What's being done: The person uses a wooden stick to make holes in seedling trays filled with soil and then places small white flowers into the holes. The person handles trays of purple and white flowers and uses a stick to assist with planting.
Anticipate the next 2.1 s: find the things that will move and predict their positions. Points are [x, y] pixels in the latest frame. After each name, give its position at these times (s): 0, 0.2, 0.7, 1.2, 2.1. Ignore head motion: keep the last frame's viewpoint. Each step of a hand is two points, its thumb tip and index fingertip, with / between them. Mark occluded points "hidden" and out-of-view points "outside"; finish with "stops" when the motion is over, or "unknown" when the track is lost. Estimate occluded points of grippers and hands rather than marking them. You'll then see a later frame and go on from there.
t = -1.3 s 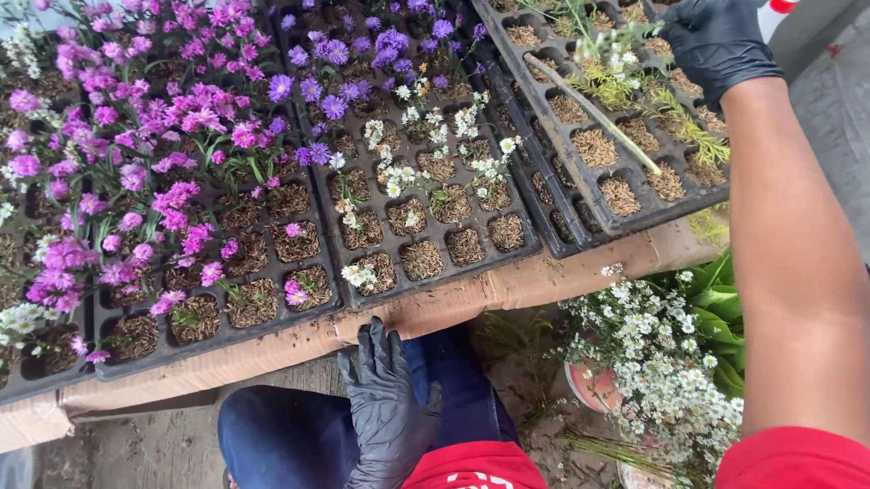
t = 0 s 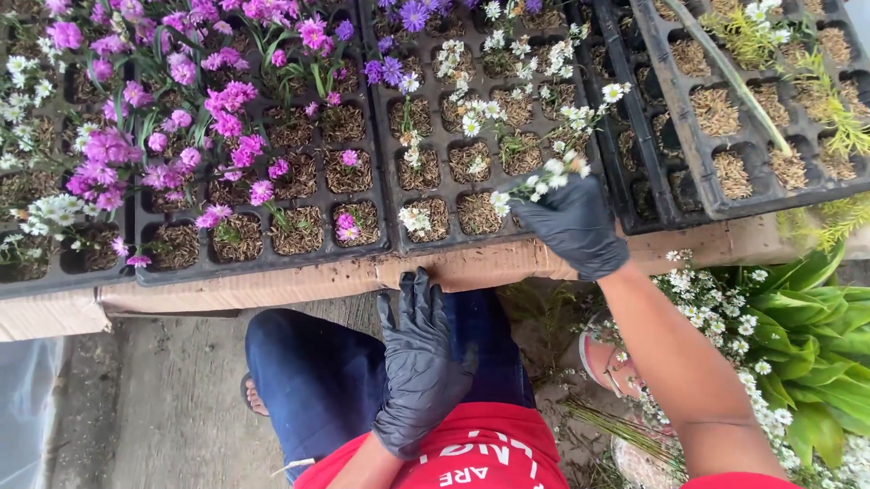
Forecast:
small white flower sprig: [542, 181] [515, 187] [512, 202] [572, 163] [535, 187]
right hand: [510, 203]/[516, 205] [492, 204]/[511, 226] [489, 208]/[488, 194] [545, 188]/[546, 172] [582, 193]/[577, 197]

